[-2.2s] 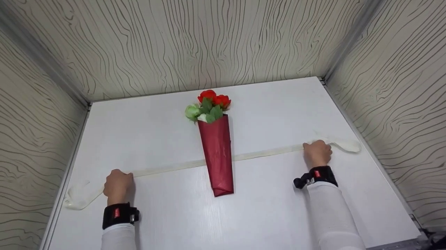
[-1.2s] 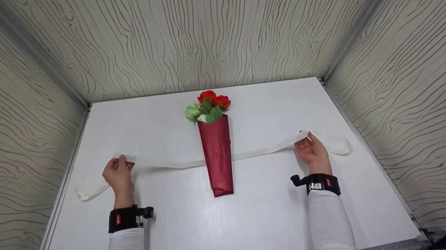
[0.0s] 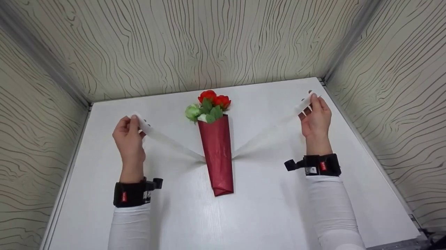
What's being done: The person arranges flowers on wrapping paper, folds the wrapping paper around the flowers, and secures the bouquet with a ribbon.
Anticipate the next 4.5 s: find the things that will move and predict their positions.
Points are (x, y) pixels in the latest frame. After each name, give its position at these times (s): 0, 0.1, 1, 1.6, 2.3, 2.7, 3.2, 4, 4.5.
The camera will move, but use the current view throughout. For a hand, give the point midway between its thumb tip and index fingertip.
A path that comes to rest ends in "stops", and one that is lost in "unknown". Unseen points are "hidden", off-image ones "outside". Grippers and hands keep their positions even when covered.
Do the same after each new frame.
cream satin ribbon: (236, 154) (236, 154) (229, 126) (223, 135) (224, 125) (225, 125) (226, 128) (225, 130) (221, 133)
left hand: (144, 123) (151, 118) (223, 124) (226, 129) (218, 128) (218, 128) (217, 129) (225, 138) (223, 138)
right hand: (316, 99) (310, 96) (231, 108) (222, 124) (232, 120) (232, 121) (231, 124) (231, 123) (232, 127)

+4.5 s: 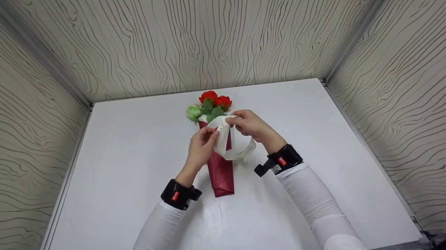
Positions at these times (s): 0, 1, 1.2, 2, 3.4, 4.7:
cream satin ribbon: (222, 133) (218, 123) (220, 124) (219, 148) (219, 153) (219, 154)
left hand: (223, 139) (195, 131) (182, 132) (142, 153) (190, 167) (173, 169)
right hand: (232, 127) (255, 129) (265, 126) (299, 136) (264, 154) (275, 152)

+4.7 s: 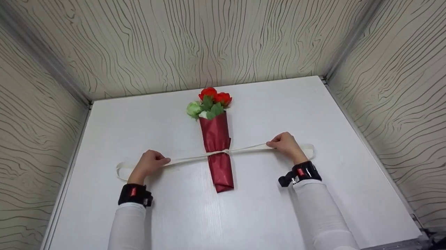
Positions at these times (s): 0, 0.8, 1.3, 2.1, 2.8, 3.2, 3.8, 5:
left hand: (173, 167) (167, 172) (166, 173) (171, 167) (192, 168) (196, 176) (210, 158) (224, 150)
right hand: (275, 150) (288, 148) (292, 147) (288, 146) (259, 153) (258, 153) (259, 155) (270, 148)

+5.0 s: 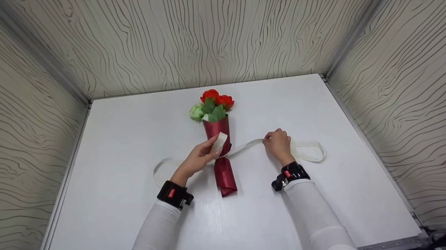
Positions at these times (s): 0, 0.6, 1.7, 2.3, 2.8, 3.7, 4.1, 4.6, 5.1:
cream satin ribbon: (222, 156) (222, 156) (222, 157) (221, 156) (220, 156) (220, 148) (218, 148) (215, 144) (216, 144)
left hand: (224, 149) (218, 145) (219, 150) (218, 153) (219, 154) (223, 158) (221, 157) (219, 149) (219, 145)
right hand: (270, 147) (270, 146) (294, 147) (292, 140) (282, 118) (206, 114) (202, 124) (219, 134) (225, 139)

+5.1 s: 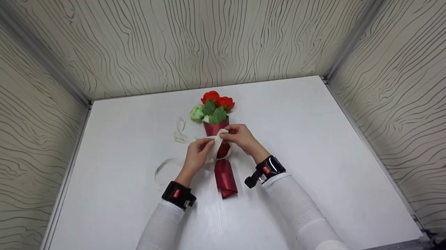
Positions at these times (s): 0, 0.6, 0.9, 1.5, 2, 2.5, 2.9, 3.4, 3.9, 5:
cream satin ribbon: (217, 146) (217, 148) (218, 147) (217, 147) (217, 148) (219, 150) (221, 149) (219, 149) (219, 154) (217, 158)
left hand: (219, 147) (189, 142) (185, 147) (175, 149) (199, 159) (224, 167) (237, 175) (245, 181) (222, 150) (214, 142)
right hand: (225, 141) (230, 139) (231, 138) (232, 135) (232, 134) (232, 134) (232, 134) (231, 135) (229, 135) (240, 179)

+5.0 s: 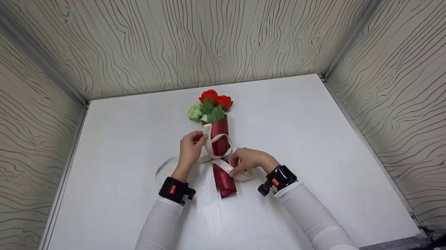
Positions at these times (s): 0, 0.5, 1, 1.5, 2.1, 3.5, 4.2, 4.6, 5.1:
left hand: (213, 141) (210, 142) (208, 142) (208, 143) (209, 143) (216, 152) (223, 168) (231, 183) (219, 163)
right hand: (239, 178) (266, 154) (300, 136) unknown

